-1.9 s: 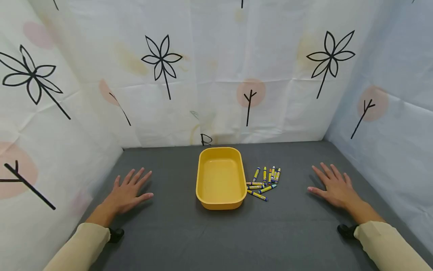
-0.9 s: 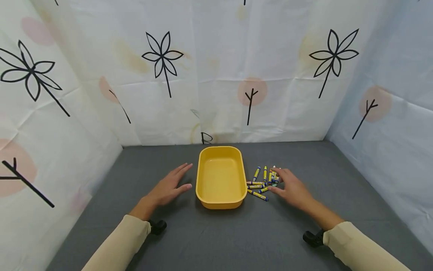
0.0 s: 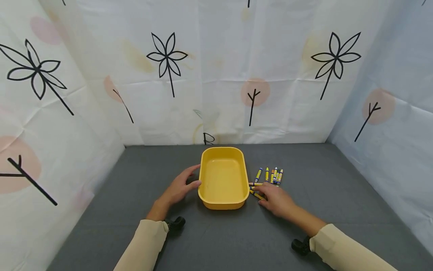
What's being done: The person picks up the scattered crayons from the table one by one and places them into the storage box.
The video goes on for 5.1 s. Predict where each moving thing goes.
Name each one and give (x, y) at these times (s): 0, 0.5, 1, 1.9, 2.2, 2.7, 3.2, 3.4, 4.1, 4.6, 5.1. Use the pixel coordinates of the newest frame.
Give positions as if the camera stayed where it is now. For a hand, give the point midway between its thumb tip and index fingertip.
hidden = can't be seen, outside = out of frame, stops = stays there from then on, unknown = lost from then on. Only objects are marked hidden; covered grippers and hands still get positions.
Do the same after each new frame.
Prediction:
orange-tipped crayon in yellow wrapper: (258, 196) (258, 196) (264, 177) (245, 149) (236, 150) (225, 155) (219, 159) (219, 161) (220, 166) stops
right hand: (256, 198) (257, 199) (265, 180) (246, 151) (236, 151) (225, 155) (221, 161) (220, 162) (222, 153) (240, 153) (254, 167)

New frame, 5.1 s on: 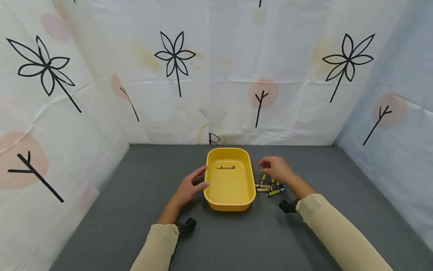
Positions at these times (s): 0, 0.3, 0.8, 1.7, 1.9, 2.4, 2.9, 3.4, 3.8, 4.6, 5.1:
blue crayon in yellow wrapper: (264, 178) (264, 178) (264, 177) (263, 162) (260, 157) (246, 151) (232, 153) (227, 157) (225, 160) (224, 165) (224, 165)
right hand: (260, 169) (261, 174) (261, 178) (264, 164) (259, 159) (244, 153) (231, 154) (226, 158) (225, 161) (229, 155) (247, 157)

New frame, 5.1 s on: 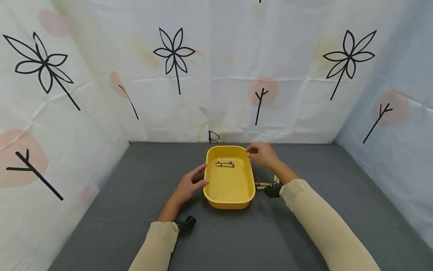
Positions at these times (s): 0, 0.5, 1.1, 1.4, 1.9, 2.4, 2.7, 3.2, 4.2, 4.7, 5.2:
pink crayon in yellow wrapper: (262, 184) (262, 184) (262, 184) (265, 183) (267, 169) (257, 152) (245, 147) (231, 155) (225, 160) (225, 166) (225, 166)
right hand: (247, 155) (257, 173) (259, 183) (263, 185) (265, 171) (256, 154) (244, 149) (229, 156) (223, 160) (234, 152) (252, 161)

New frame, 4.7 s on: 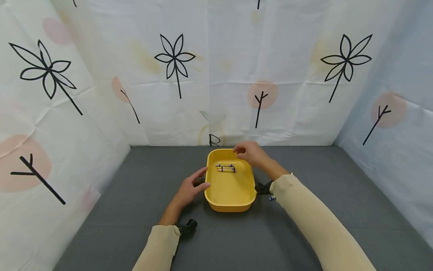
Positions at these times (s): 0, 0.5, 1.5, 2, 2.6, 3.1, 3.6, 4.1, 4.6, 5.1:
lime-yellow crayon in yellow wrapper: (265, 191) (265, 191) (264, 191) (265, 188) (268, 170) (257, 160) (241, 161) (231, 158) (225, 162) (223, 168)
right hand: (235, 155) (252, 163) (260, 191) (265, 189) (269, 171) (256, 162) (240, 163) (231, 159) (225, 163) (223, 169)

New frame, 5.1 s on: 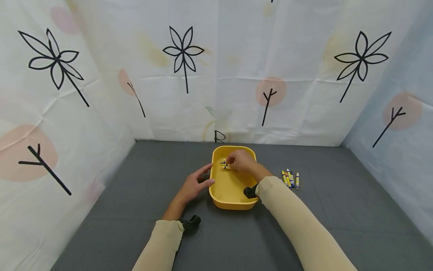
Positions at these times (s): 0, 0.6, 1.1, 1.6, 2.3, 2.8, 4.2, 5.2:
lime-yellow crayon in yellow wrapper: (229, 166) (229, 178) stops
teal crayon in yellow wrapper: (284, 198) (284, 198) (284, 198) (284, 198) (284, 198) (287, 201) (263, 160) (231, 163)
right hand: (228, 166) (237, 158) (253, 159) (265, 179) (273, 196) (282, 200) (261, 159) (228, 165)

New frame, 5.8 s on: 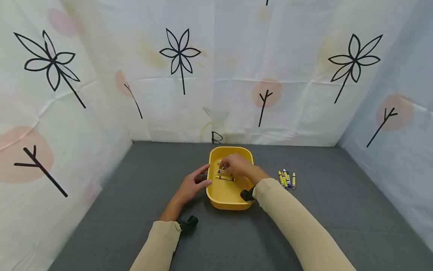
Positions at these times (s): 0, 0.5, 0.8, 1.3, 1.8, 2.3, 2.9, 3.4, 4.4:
green crayon in yellow wrapper: (281, 178) (281, 178) (281, 178) (281, 178) (281, 178) (281, 180) (279, 179) (276, 179) (262, 161)
right hand: (222, 170) (229, 163) (239, 158) (260, 162) (275, 171) (275, 174) (274, 177) (274, 176) (262, 160)

